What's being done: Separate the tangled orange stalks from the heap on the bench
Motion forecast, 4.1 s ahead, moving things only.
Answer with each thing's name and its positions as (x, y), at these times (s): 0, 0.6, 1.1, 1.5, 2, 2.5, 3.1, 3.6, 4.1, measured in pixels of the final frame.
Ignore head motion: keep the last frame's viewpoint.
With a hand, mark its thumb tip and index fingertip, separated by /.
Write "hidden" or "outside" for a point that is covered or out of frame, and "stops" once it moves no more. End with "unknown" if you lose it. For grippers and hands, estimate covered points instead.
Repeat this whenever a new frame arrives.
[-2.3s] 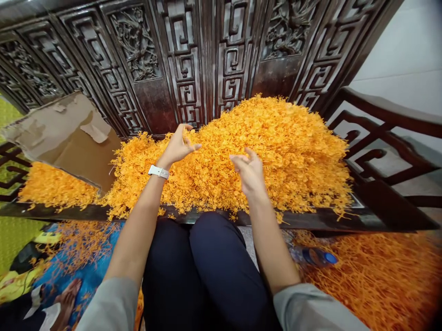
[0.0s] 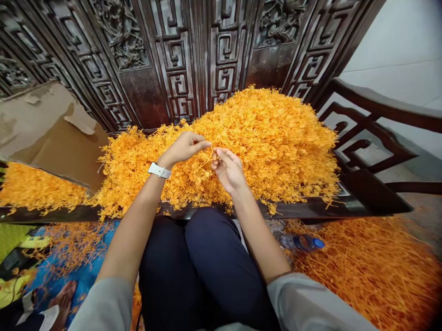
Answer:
branched orange plastic stalk: (211, 154) (165, 110) (188, 140) (153, 120) (177, 116) (157, 123) (178, 131) (160, 104) (159, 114)
left hand: (213, 142)/(200, 153) (171, 114)/(174, 132) (191, 123)/(188, 137) (144, 114)/(154, 129) (203, 134)/(196, 147) (140, 120)/(147, 134) (198, 118)/(194, 139) (161, 106)/(169, 119) (162, 115)/(164, 128)
right hand: (215, 150)/(216, 151) (219, 146)/(224, 135) (199, 162)/(206, 170) (218, 156)/(221, 136) (211, 133)/(209, 139) (230, 140)/(227, 154) (205, 143)/(211, 153) (215, 142)/(223, 135) (213, 277)/(220, 280)

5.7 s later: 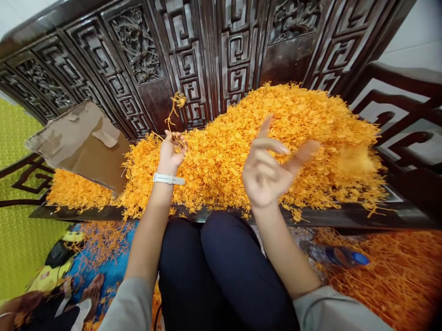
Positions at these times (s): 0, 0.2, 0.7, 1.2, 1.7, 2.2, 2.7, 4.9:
branched orange plastic stalk: (171, 124) (184, 122) (176, 123) (189, 123) (207, 121) (201, 138) (188, 131) outside
left hand: (170, 127)/(173, 136) (183, 123)/(185, 133) (176, 128)/(177, 136) (187, 128)/(187, 133) (205, 123)/(213, 132) (218, 131)/(221, 143) (184, 123)/(188, 137) (211, 149)/(211, 151)
right hand: (266, 160)/(235, 174) (221, 151)/(214, 156) (270, 160)/(235, 169) (204, 202)/(211, 220) (207, 156)/(210, 164) (218, 154)/(217, 165) (315, 172)/(257, 159) (426, 150)/(335, 145)

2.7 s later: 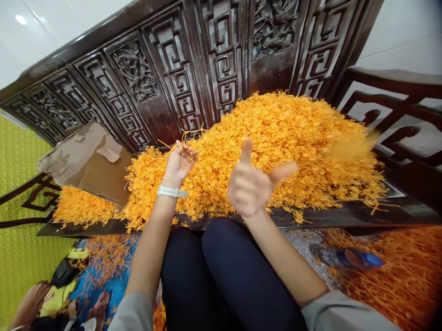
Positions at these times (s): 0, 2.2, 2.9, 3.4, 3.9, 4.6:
branched orange plastic stalk: (184, 143) outside hidden hidden hidden hidden
branched orange plastic stalk: hidden hidden hidden hidden (195, 149) (210, 168)
left hand: (180, 137)/(184, 149) (207, 159)/(207, 161) (189, 161)/(192, 154) (206, 161)/(199, 162) (195, 152)/(196, 147) (208, 163)/(209, 159)
right hand: (291, 177)/(240, 168) (392, 151)/(317, 150) (201, 177)/(206, 169) (205, 157)/(205, 157) (222, 134)/(235, 141) (245, 162)/(245, 156)

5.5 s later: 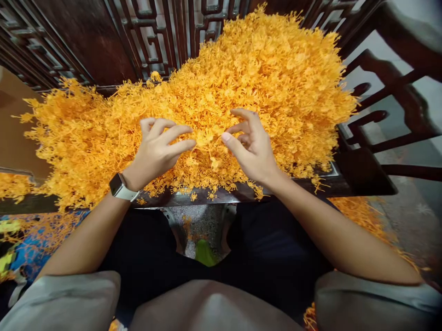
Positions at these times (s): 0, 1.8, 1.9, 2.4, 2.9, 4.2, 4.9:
branched orange plastic stalk: (202, 141) (174, 124) (179, 127) (201, 146) (163, 122) (184, 134) (160, 127)
left hand: (186, 145)/(192, 147) (166, 126)/(168, 124) (172, 131)/(174, 130) (190, 150)/(195, 153) (150, 123)/(157, 127) (177, 135)/(177, 134) (169, 121)/(168, 126)
right hand: (223, 137)/(226, 116) (200, 90)/(213, 100) (197, 97)/(207, 101) (204, 99)/(225, 122) (319, 35)/(273, 67) (233, 126)/(245, 76) (188, 158)/(194, 133)

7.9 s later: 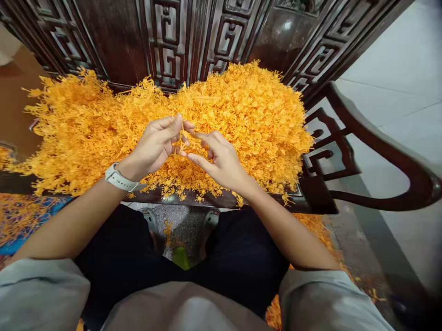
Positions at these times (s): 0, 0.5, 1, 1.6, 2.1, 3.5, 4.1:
branched orange plastic stalk: (181, 138) (205, 141) (196, 110) (149, 78) (148, 97) (159, 120) (168, 159)
left hand: (184, 116)/(190, 132) (202, 149)/(197, 134) (184, 125)/(182, 134) (156, 86)/(160, 111) (183, 111)/(179, 136) (172, 108)/(171, 124) (174, 139)/(173, 158)
right hand: (188, 157)/(189, 142) (221, 125)/(222, 137) (305, 91)/(294, 110) (306, 90)/(293, 101) (213, 129)/(213, 146) (262, 166)/(260, 154) unknown

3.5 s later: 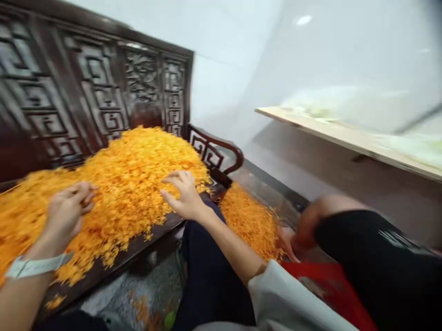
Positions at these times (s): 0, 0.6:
branched orange plastic stalk: (90, 193) (104, 210)
left hand: (98, 182)/(101, 191) (103, 197)/(107, 209)
right hand: (166, 187)/(165, 181) (137, 260)/(137, 254)

